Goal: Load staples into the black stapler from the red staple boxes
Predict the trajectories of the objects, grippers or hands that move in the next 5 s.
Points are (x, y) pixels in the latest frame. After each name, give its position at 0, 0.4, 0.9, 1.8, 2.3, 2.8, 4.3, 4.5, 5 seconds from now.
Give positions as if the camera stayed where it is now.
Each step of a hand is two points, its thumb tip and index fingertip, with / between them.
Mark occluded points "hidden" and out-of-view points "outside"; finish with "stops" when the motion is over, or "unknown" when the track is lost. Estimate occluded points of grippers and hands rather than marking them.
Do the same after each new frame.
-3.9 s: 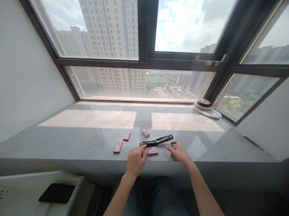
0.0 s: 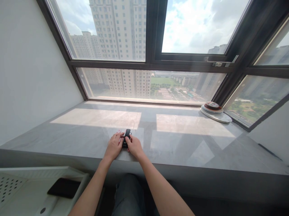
left hand: (122, 138)/(124, 133) (121, 138)/(124, 132) (117, 136)/(118, 133) (119, 136)/(119, 132) (119, 136)/(118, 132) (121, 137)/(120, 131) (151, 146)/(152, 138) (155, 146)/(154, 136) unknown
right hand: (127, 137)/(126, 140) (130, 138)/(130, 134) (167, 144)/(165, 138) (165, 148)/(166, 139) unknown

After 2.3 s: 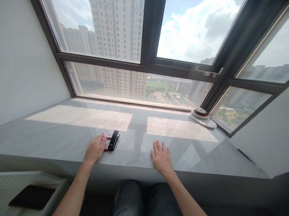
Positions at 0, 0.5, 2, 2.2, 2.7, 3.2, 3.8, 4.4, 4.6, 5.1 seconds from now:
black stapler: (113, 140) (113, 140) (113, 140) (113, 140) (113, 140) (113, 140) (113, 140) (113, 140) (113, 140) (129, 138)
left hand: (106, 138)/(105, 134) (107, 139)/(106, 133) (138, 149)/(140, 141) (142, 149)/(142, 139) unknown

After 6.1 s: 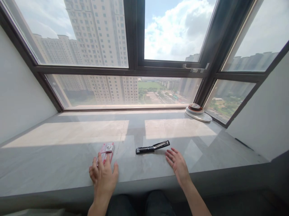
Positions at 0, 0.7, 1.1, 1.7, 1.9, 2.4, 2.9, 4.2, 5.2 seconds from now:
black stapler: (151, 148) (151, 148) (151, 148) (151, 148) (151, 148) (151, 150) (151, 152) (157, 148) (151, 158)
red staple box: (108, 158) (154, 161) (147, 162) (153, 161) (153, 163) (144, 164) stops
left hand: (116, 163)/(112, 156) (147, 166)/(147, 155) (147, 167)/(147, 154) (148, 167)/(147, 158) (150, 169)/(150, 161) (143, 157)/(142, 153) (143, 159)/(141, 154) (145, 161)/(153, 152) (121, 156)/(118, 152)
right hand: (173, 152)/(171, 150) (161, 156)/(164, 161) (152, 162)/(151, 162) (162, 165)/(160, 157) (157, 167)/(156, 161) (147, 154)/(146, 153) (147, 154)/(147, 153) (158, 148)/(158, 146) (153, 152)/(153, 149)

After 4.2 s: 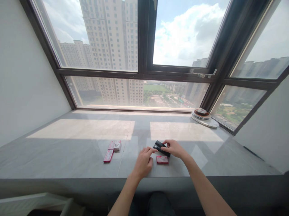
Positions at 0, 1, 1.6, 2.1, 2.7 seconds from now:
black stapler: (162, 149) (156, 157) stops
red staple box: (108, 156) (108, 156) (137, 163) (140, 161) (149, 159)
left hand: (151, 160)/(158, 151) (129, 153)/(126, 149) (134, 167)/(133, 158) (141, 166)/(142, 154) (151, 167)/(152, 151)
right hand: (163, 148)/(163, 147) (159, 151)/(158, 149) (158, 154)/(156, 153) stops

